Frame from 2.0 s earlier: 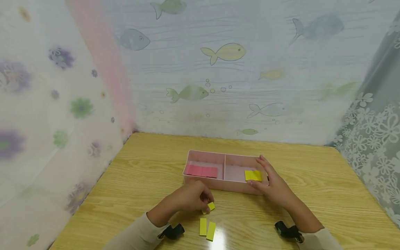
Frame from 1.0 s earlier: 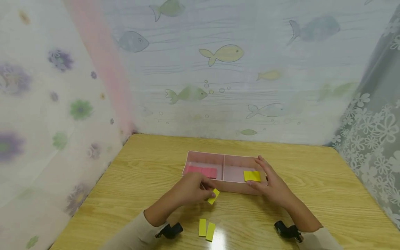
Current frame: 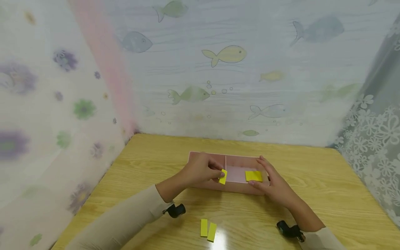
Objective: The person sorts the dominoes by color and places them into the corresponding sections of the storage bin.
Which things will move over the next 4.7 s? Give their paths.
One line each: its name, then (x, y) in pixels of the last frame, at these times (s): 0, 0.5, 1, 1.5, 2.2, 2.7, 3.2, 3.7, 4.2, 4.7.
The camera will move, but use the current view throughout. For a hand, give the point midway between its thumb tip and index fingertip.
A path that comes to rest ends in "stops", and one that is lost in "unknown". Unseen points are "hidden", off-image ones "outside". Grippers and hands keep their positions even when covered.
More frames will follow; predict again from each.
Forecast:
yellow domino: (223, 176) (233, 167) (241, 164) (245, 167) (243, 168) (243, 177) (242, 179) (240, 178) (241, 176) (243, 175)
left hand: (222, 175) (231, 165) (239, 162) (243, 163) (243, 163) (242, 165) (250, 161) (247, 157) (253, 161) (252, 160)

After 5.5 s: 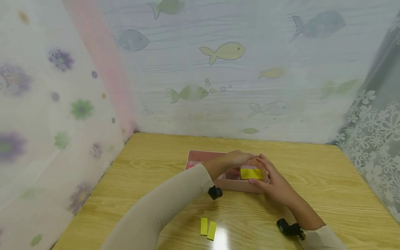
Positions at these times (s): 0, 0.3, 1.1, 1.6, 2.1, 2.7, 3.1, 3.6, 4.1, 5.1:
yellow domino: (204, 226) (204, 226) (204, 226) (204, 226) (204, 226) (204, 228) (204, 219) (205, 208) (204, 206) (208, 201)
yellow domino: (211, 231) (211, 231) (211, 231) (211, 231) (211, 231) (211, 231) (212, 219) (212, 212) stops
left hand: (251, 159) (252, 162) (223, 163) (214, 180) (209, 211) (207, 221) (208, 212) (206, 207) (202, 208) (208, 200)

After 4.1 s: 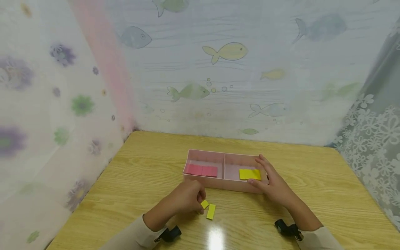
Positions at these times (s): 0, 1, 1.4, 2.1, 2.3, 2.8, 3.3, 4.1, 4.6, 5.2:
yellow domino: (203, 206) (207, 200) (215, 192) (226, 176) (228, 173) (232, 162) (237, 163) (237, 168) (236, 168) (235, 176)
left hand: (202, 208) (208, 200) (215, 190) (224, 174) (226, 170) (229, 159) (237, 159) (237, 163) stops

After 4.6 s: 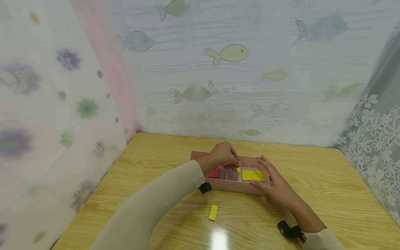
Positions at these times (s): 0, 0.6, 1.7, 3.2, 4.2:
left hand: (238, 165) (238, 163) (250, 158) (250, 162) (249, 158)

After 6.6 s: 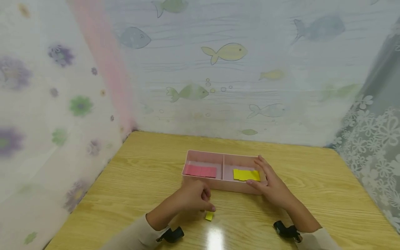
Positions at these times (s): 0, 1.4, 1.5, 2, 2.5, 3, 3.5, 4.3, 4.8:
yellow domino: (210, 214) (207, 207) (207, 207) (208, 204) (216, 191) (225, 177) (230, 168) (230, 161) (230, 169)
left hand: (211, 204) (208, 207) (208, 208) (211, 204) (218, 190) (224, 176) (228, 166) (229, 159) (230, 164)

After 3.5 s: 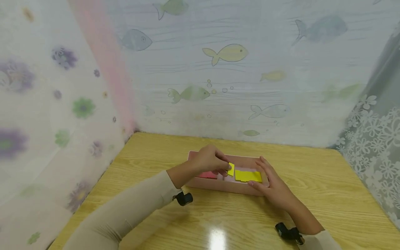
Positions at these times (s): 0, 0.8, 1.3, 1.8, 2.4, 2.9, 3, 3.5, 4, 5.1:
yellow domino: (231, 169) (231, 162) (231, 170) (231, 171) (231, 176) (231, 176) (231, 176) (232, 177) (234, 178) (233, 175)
left hand: (229, 167) (230, 160) (231, 165) (231, 166) (231, 165) (238, 158) (241, 154) (245, 157) (246, 157) (255, 160)

